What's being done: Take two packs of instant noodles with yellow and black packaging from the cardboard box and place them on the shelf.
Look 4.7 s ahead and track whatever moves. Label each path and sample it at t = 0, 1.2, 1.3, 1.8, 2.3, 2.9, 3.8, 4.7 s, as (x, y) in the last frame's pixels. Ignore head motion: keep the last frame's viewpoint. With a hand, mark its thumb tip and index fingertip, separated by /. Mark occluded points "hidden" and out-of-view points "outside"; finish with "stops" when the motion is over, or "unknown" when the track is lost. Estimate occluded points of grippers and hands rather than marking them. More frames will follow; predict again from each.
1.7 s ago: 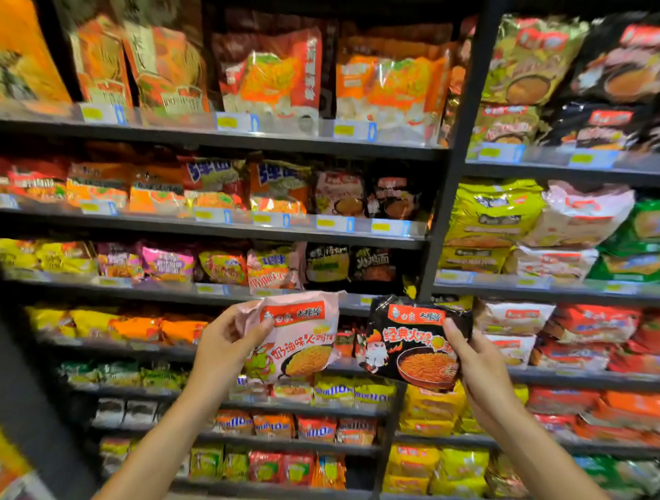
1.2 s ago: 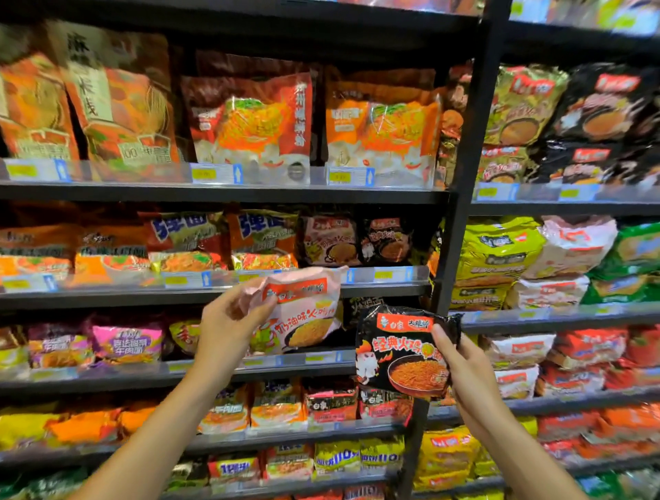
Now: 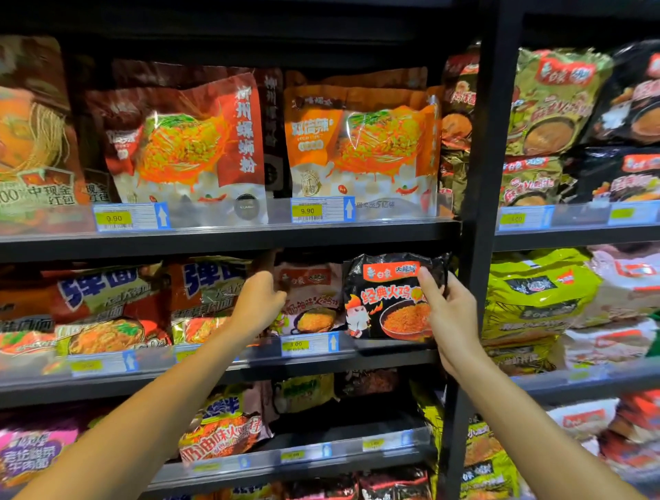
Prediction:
black noodle pack with cartoon chicken: (393, 298) (374, 291) (375, 290) (379, 290) (379, 290) (379, 290) hidden hidden
left hand: (276, 296)/(269, 299) (324, 328)/(322, 305) (320, 328)/(317, 304) (316, 325)/(312, 308) (304, 403)/(314, 363) outside unknown
right hand: (423, 270)/(414, 272) (382, 303)/(393, 302) (380, 306)/(390, 295) (372, 316)/(377, 292) (368, 406)/(372, 347) outside unknown

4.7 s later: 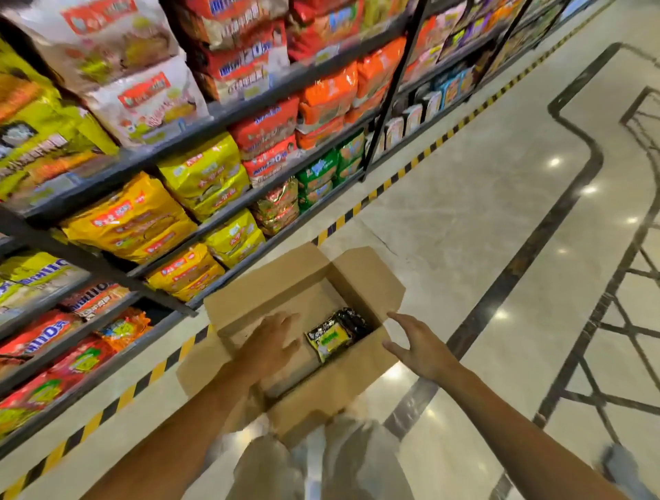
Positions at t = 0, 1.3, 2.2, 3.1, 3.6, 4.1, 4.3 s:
yellow and black noodle pack: (329, 338) (329, 336) (312, 327) (228, 266) outside hidden hidden
black Korean spicy chicken noodle pack: (353, 323) (350, 319) (347, 318) (319, 251) (251, 263) outside outside
left hand: (305, 334)/(300, 315) (326, 338)/(302, 335) (311, 332)/(308, 326) (220, 276)/(208, 263) outside unknown
right hand: (384, 336)/(389, 310) (355, 329)/(361, 313) (355, 325)/(358, 317) (338, 244)/(340, 242) (301, 217)/(289, 228) (33, 299)/(183, 345) unknown

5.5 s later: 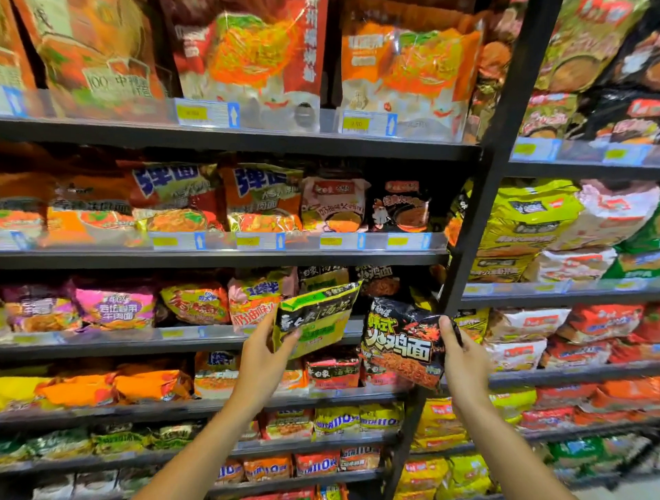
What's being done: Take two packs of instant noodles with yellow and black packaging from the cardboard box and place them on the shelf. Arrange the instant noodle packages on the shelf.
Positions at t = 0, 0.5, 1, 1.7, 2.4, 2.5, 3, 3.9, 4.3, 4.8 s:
yellow and black noodle pack: (317, 319) (331, 293) (332, 297) (321, 297) (321, 298) (320, 299) (319, 296) (328, 283) stops
black Korean spicy chicken noodle pack: (405, 342) (402, 311) (395, 294) (373, 300) (378, 295) (378, 295) (378, 292) stops
left hand: (300, 330)/(282, 300) (325, 298)/(326, 280) (317, 300)/(315, 305) (352, 308)/(343, 300) (356, 314)/(344, 303) (355, 315)/(344, 303) (350, 318)/(335, 303) (318, 417)/(319, 392) outside/(329, 472) outside
right hand: (445, 314)/(435, 347) (438, 286)/(426, 308) (424, 269)/(416, 289) (400, 295)/(399, 289) (369, 316)/(369, 301) (368, 314)/(371, 302) (364, 302)/(378, 314) (363, 424)/(370, 389) outside outside

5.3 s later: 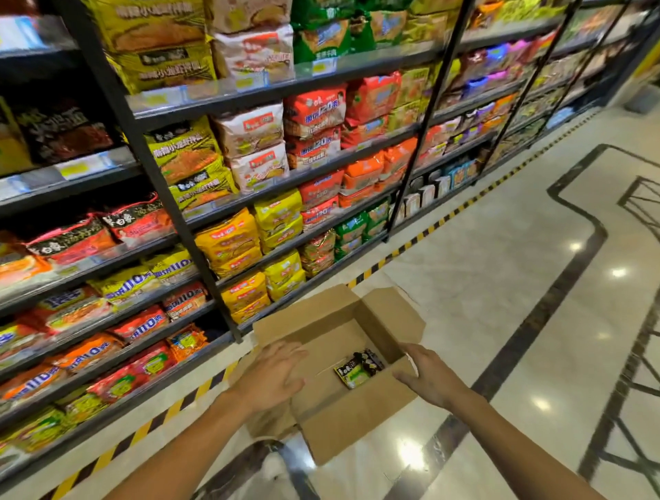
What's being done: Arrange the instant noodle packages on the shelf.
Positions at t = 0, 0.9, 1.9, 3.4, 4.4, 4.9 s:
yellow and black noodle pack: (352, 373) (352, 373) (352, 373) (296, 326) (206, 283) (91, 315)
black Korean spicy chicken noodle pack: (370, 362) (370, 362) (368, 359) (335, 314) (293, 255) (228, 252)
left hand: (307, 372)/(309, 345) (342, 324)/(340, 312) (336, 374)/(333, 364) (290, 332)/(286, 326) (189, 293)/(180, 288) (58, 332)/(57, 349)
right hand: (392, 367)/(398, 339) (387, 330)/(391, 317) (367, 377)/(373, 353) (344, 321)/(341, 310) (310, 257)/(307, 252) (244, 248)/(249, 241)

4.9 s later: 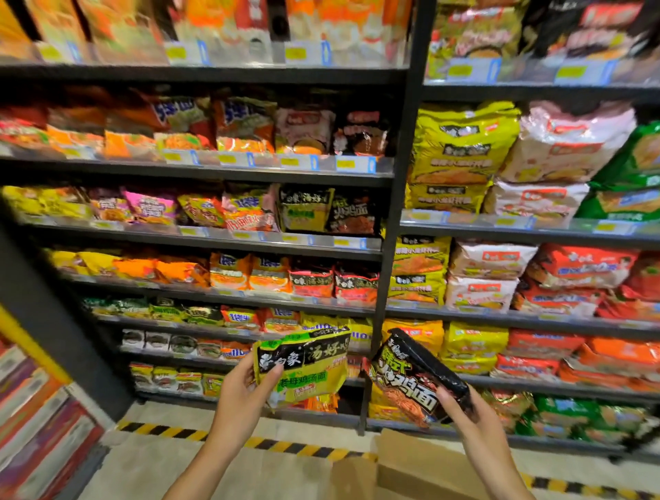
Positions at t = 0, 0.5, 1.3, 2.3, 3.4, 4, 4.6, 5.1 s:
yellow and black noodle pack: (303, 367) (221, 279) (293, 203) (305, 218) (300, 216) (301, 222) stops
black Korean spicy chicken noodle pack: (418, 378) (323, 293) (349, 213) (341, 220) stops
left hand: (282, 367)/(275, 380) (194, 271)/(200, 268) (273, 206)/(274, 198) (289, 233)/(299, 215) (309, 241)/(309, 222) (299, 149)/(301, 135) (272, 144)/(275, 134) (184, 137)/(187, 130)
right hand: (437, 388)/(441, 378) (329, 294)/(333, 290) (353, 217)/(357, 211) (340, 227)/(347, 211) (324, 231)/(340, 224) (318, 151)/(325, 133) (322, 153)/(330, 137) (224, 143)/(233, 130)

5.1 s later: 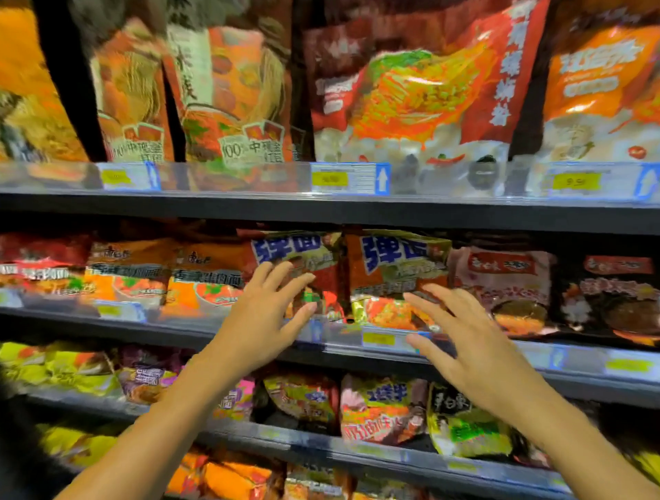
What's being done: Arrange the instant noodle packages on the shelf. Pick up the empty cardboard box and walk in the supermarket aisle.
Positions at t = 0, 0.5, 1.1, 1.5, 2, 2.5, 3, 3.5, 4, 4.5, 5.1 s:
left hand: (311, 306)/(306, 284) (307, 319)/(310, 277) (244, 334)/(267, 298) (191, 320)/(212, 286) (122, 306)/(141, 278) (73, 296)/(88, 272) (51, 299)/(60, 269) (32, 309)/(57, 281) (81, 383)/(116, 339) outside outside
right hand: (405, 334)/(400, 293) (339, 322)/(364, 294) (275, 290)/(311, 274) (224, 310)/(256, 273) (127, 322)/(163, 283) (77, 320)/(105, 284) (74, 309)/(114, 282) (114, 309)/(123, 282) (149, 389)/(199, 330) outside unknown

